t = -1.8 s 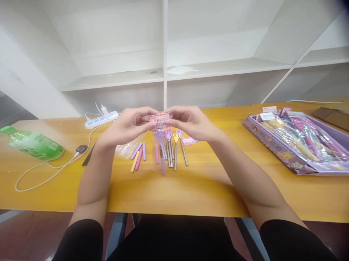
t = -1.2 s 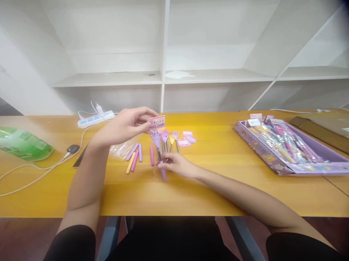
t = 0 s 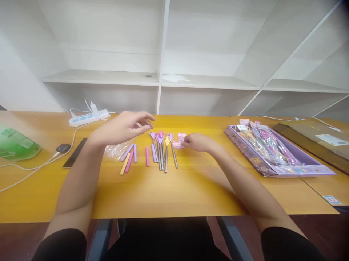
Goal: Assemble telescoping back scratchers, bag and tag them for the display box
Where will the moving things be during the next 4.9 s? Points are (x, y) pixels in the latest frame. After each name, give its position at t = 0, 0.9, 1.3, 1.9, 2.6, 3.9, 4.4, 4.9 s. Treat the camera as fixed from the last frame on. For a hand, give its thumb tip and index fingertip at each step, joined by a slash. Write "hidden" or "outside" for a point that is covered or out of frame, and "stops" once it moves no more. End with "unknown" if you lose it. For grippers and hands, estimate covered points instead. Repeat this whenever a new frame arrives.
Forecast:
metal telescoping rod with purple claw: (173, 151) (182, 145) (193, 129) (200, 120) (240, 95) (226, 106) (219, 101) (207, 104)
purple handle grip: (154, 153) (154, 153) (154, 153) (143, 152) (149, 109) (152, 115) (151, 111) (144, 109)
pink handle grip: (147, 156) (147, 156) (147, 157) (148, 147) (146, 150) stops
left hand: (152, 127)/(155, 122) (154, 145)/(151, 144) (155, 150)/(150, 148) (157, 140)/(150, 139) (149, 114)/(152, 110) (152, 119)/(156, 116) (149, 114)/(157, 110) (144, 113)/(151, 110)
right hand: (183, 142)/(189, 146) (170, 147)/(174, 146) (178, 131)/(183, 136) (180, 123)/(183, 126) (229, 85)/(217, 100) (227, 95)/(203, 109) (223, 91)/(197, 100) (227, 84)/(219, 97)

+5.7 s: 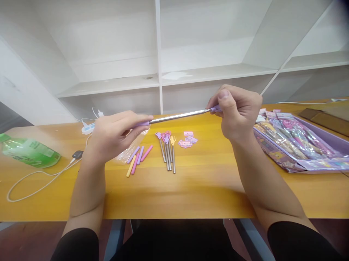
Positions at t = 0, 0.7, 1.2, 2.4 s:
metal telescoping rod with purple claw: (191, 114) (187, 118) (184, 120) (180, 128)
purple handle grip: (140, 125) (142, 128) (147, 129) (148, 131)
left hand: (145, 125)/(150, 119) (147, 127)/(148, 126) (152, 128)/(151, 129) (152, 133)/(153, 132)
right hand: (221, 89)/(206, 113) (209, 98)/(203, 118) (202, 103)/(199, 121) (185, 129)/(188, 133)

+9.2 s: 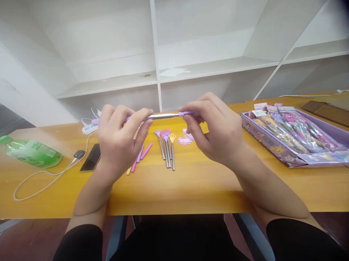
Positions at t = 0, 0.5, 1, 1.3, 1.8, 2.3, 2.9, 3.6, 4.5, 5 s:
metal telescoping rod with purple claw: (171, 115) (167, 117) (165, 114) (166, 111) (171, 79) (188, 73) (176, 75) (173, 78) (173, 86) (175, 95)
purple handle grip: (123, 118) (106, 117) (96, 114) (90, 112) (40, 96) (33, 97) (25, 98) (21, 101) (48, 100) (83, 105)
left hand: (150, 121)/(155, 114) (152, 119)/(151, 117) (145, 118)/(144, 115) (138, 115)/(137, 110) (85, 97)/(82, 90) (66, 98)/(66, 93) (58, 98)/(59, 95) (60, 95)/(61, 97) (90, 97)/(93, 98) (125, 103)/(128, 103)
right hand: (188, 116)/(178, 115) (181, 119)/(177, 121) (184, 115)/(182, 118) (190, 109)/(188, 114) (245, 71)/(244, 71) unknown

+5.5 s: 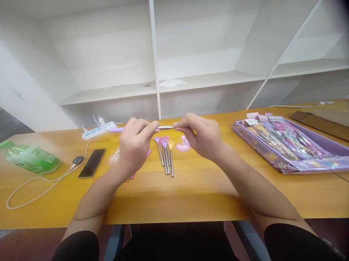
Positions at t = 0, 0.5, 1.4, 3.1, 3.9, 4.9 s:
metal telescoping rod with purple claw: (168, 127) (167, 127) (166, 127) (189, 85) (174, 89) (172, 94)
purple handle grip: (119, 130) (117, 126) (115, 125) (23, 110) (10, 112) (43, 112)
left hand: (152, 124)/(157, 124) (157, 127)/(159, 126) (158, 129)/(161, 124) (76, 110)/(75, 104) (68, 113)/(71, 104) (96, 107)/(99, 104)
right hand: (184, 123)/(182, 128) (177, 127)/(175, 129) (175, 130)/(171, 129) (290, 80)/(287, 71) (275, 84)/(263, 78) (246, 92)/(240, 92)

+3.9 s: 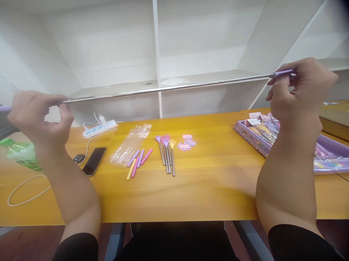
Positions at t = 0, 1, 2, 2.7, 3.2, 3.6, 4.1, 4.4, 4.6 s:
metal telescoping rod with purple claw: (177, 87) (175, 92) (171, 128) (170, 123) (207, 105) (216, 104) (180, 121) (174, 137) (179, 131)
purple handle grip: (10, 109) (43, 109) (115, 132) (130, 127) (187, 116) (202, 133) (200, 145) (198, 154) (197, 158)
clear plastic bags: (131, 144) (131, 144) hidden hidden hidden (131, 137) (127, 116) (132, 129) (121, 117)
left hand: (69, 111)/(71, 101) (97, 105)/(100, 102) (160, 128)/(166, 126) (157, 129)/(159, 123) unknown
right hand: (281, 83)/(268, 76) (250, 90)/(244, 90) (185, 126)/(180, 129) (183, 124)/(181, 124) (208, 104)/(209, 108) (213, 97)/(215, 101) (164, 133)/(167, 125) (164, 150)/(163, 149) (165, 140)/(168, 143)

